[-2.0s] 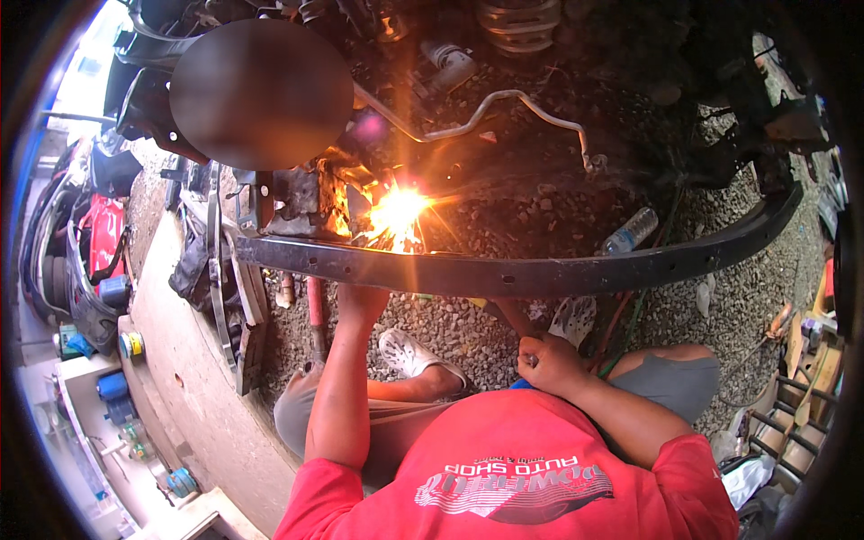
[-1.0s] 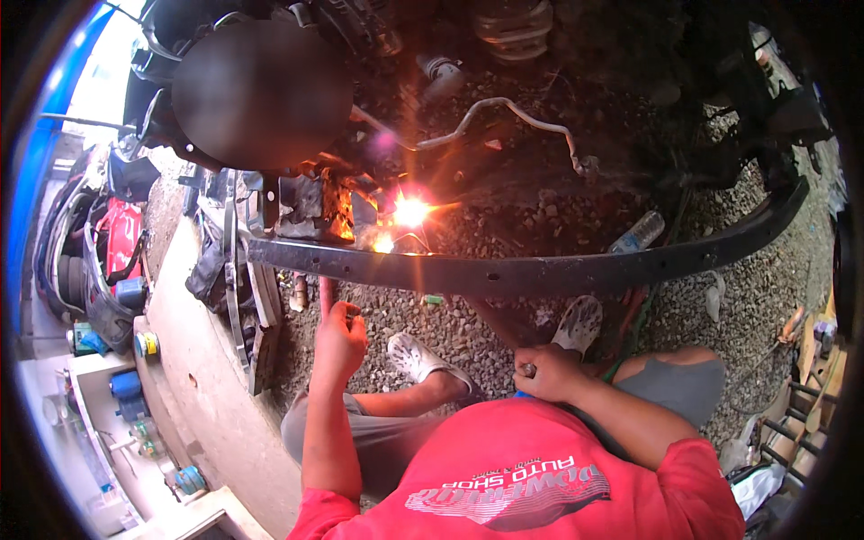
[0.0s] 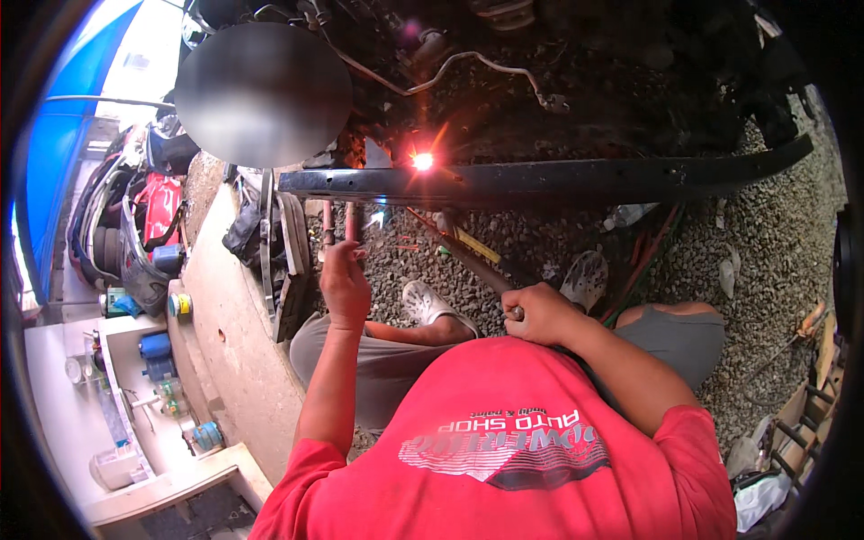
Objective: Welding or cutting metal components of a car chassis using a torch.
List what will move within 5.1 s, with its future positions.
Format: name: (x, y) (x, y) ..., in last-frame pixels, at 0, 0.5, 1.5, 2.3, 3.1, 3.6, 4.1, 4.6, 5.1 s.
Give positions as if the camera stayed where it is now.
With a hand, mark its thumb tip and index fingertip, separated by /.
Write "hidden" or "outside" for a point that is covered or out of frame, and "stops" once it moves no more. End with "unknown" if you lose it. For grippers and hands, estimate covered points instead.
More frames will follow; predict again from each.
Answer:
gas welding torch: (473, 265) (478, 265) (529, 255) (524, 253) (518, 248) stops
thin metal filler rod: (365, 229) (426, 234) (437, 190) (435, 192) (432, 186) stops
left hand: (349, 255)/(350, 244) (411, 274)/(426, 251) (414, 243)/(406, 241) (414, 239)/(410, 229) (410, 229)/(407, 219) stops
right hand: (511, 326)/(511, 316) (509, 324)/(514, 315) (534, 306)/(537, 301) (530, 298)/(533, 294) stops

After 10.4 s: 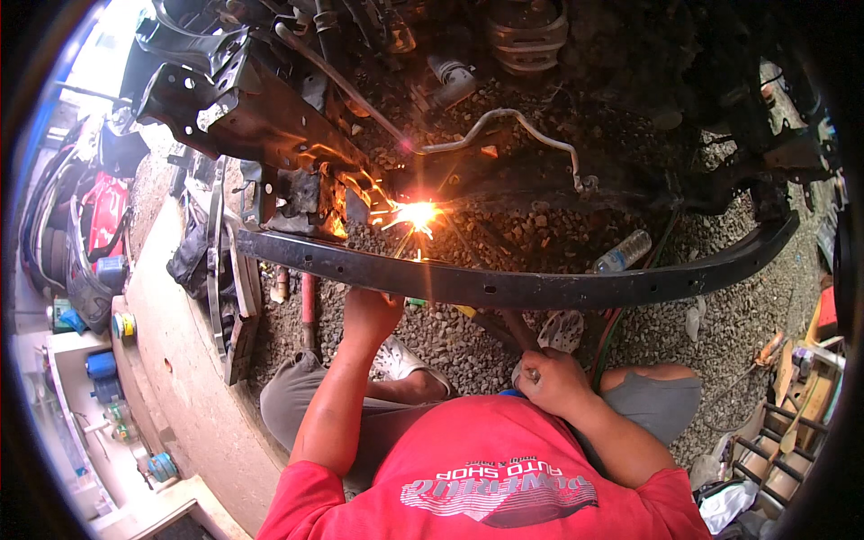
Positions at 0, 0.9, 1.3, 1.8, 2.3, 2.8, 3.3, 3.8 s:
thin metal filler rod: (402, 247) (412, 248) (423, 249) stops
left hand: (401, 282)/(394, 276) (416, 287)/(407, 274) (424, 295)/(418, 278) (423, 292)/(422, 277) (429, 289)/(419, 275) (426, 288)/(418, 273) stops

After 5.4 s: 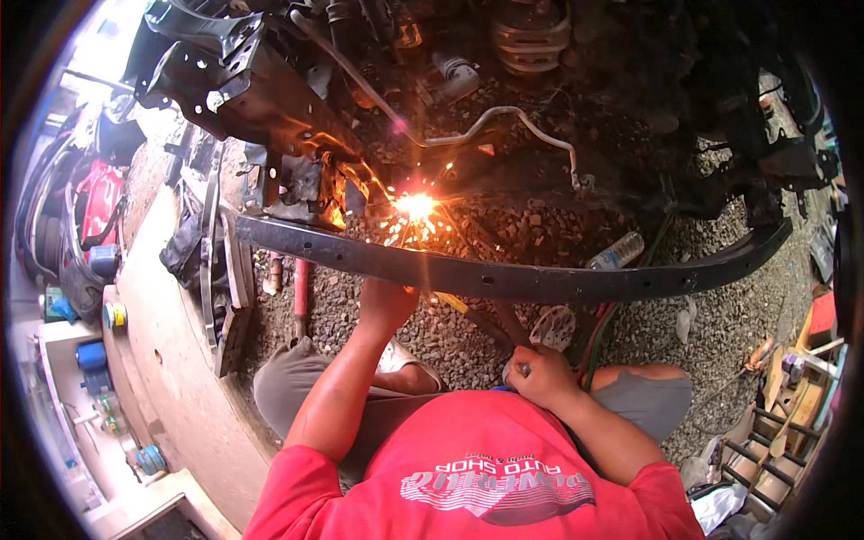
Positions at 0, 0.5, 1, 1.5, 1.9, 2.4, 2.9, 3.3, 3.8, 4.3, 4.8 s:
gas welding torch: (505, 313) (494, 323) (497, 304) (488, 322) (503, 308) (507, 318) (505, 314) stops
left hand: (420, 268)/(413, 258) (412, 277)/(409, 248) (413, 262)/(412, 231) (405, 282)/(409, 262) (391, 274)/(390, 273) (399, 268)/(399, 261) (387, 263)/(386, 253) (395, 263)/(396, 261) (400, 263)/(400, 262) (406, 254)/(405, 257) (409, 258)/(405, 247)
right hand: (514, 366)/(520, 363) (500, 367)/(499, 358) (505, 370)/(508, 362) (507, 368)/(506, 359) (515, 368)/(519, 362) stops

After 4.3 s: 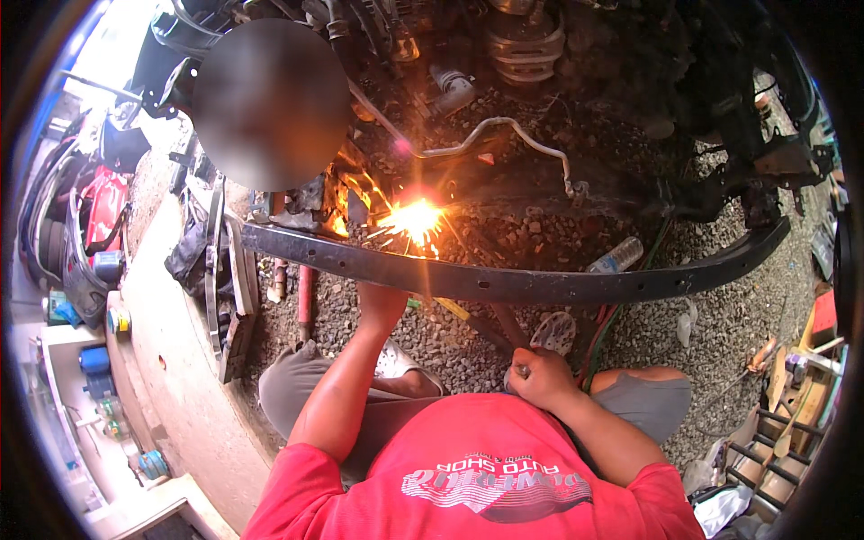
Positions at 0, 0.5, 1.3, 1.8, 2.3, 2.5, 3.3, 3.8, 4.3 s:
left hand: (405, 263)/(404, 266) (407, 267)/(404, 256) (418, 275)/(415, 264) (416, 273)/(419, 268) (418, 274)/(421, 267) (417, 273)/(421, 266) (418, 274)/(422, 267) (418, 275)/(422, 266) (419, 271)/(417, 273)

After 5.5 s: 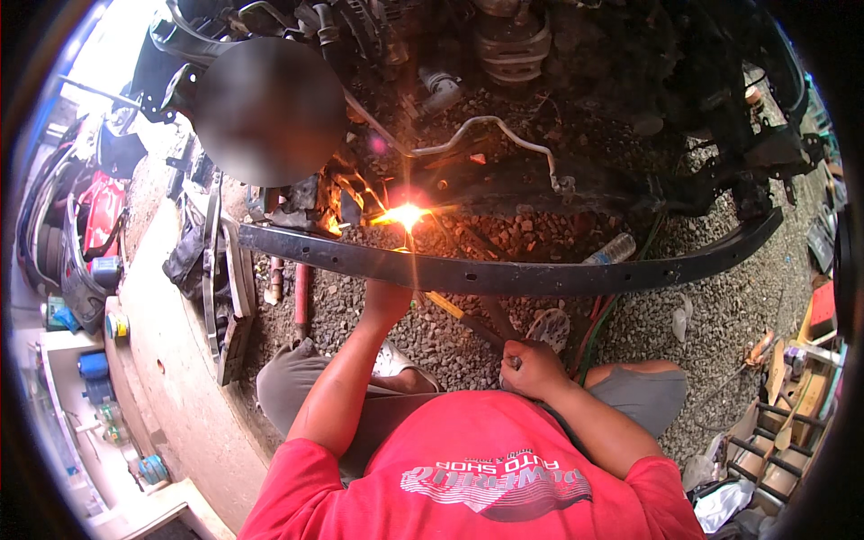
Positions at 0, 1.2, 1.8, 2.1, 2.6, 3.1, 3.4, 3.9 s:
left hand: (413, 268)/(415, 264) (416, 268)/(416, 268) (414, 269)/(414, 267) (407, 266)/(405, 267) (401, 266)/(397, 262) stops

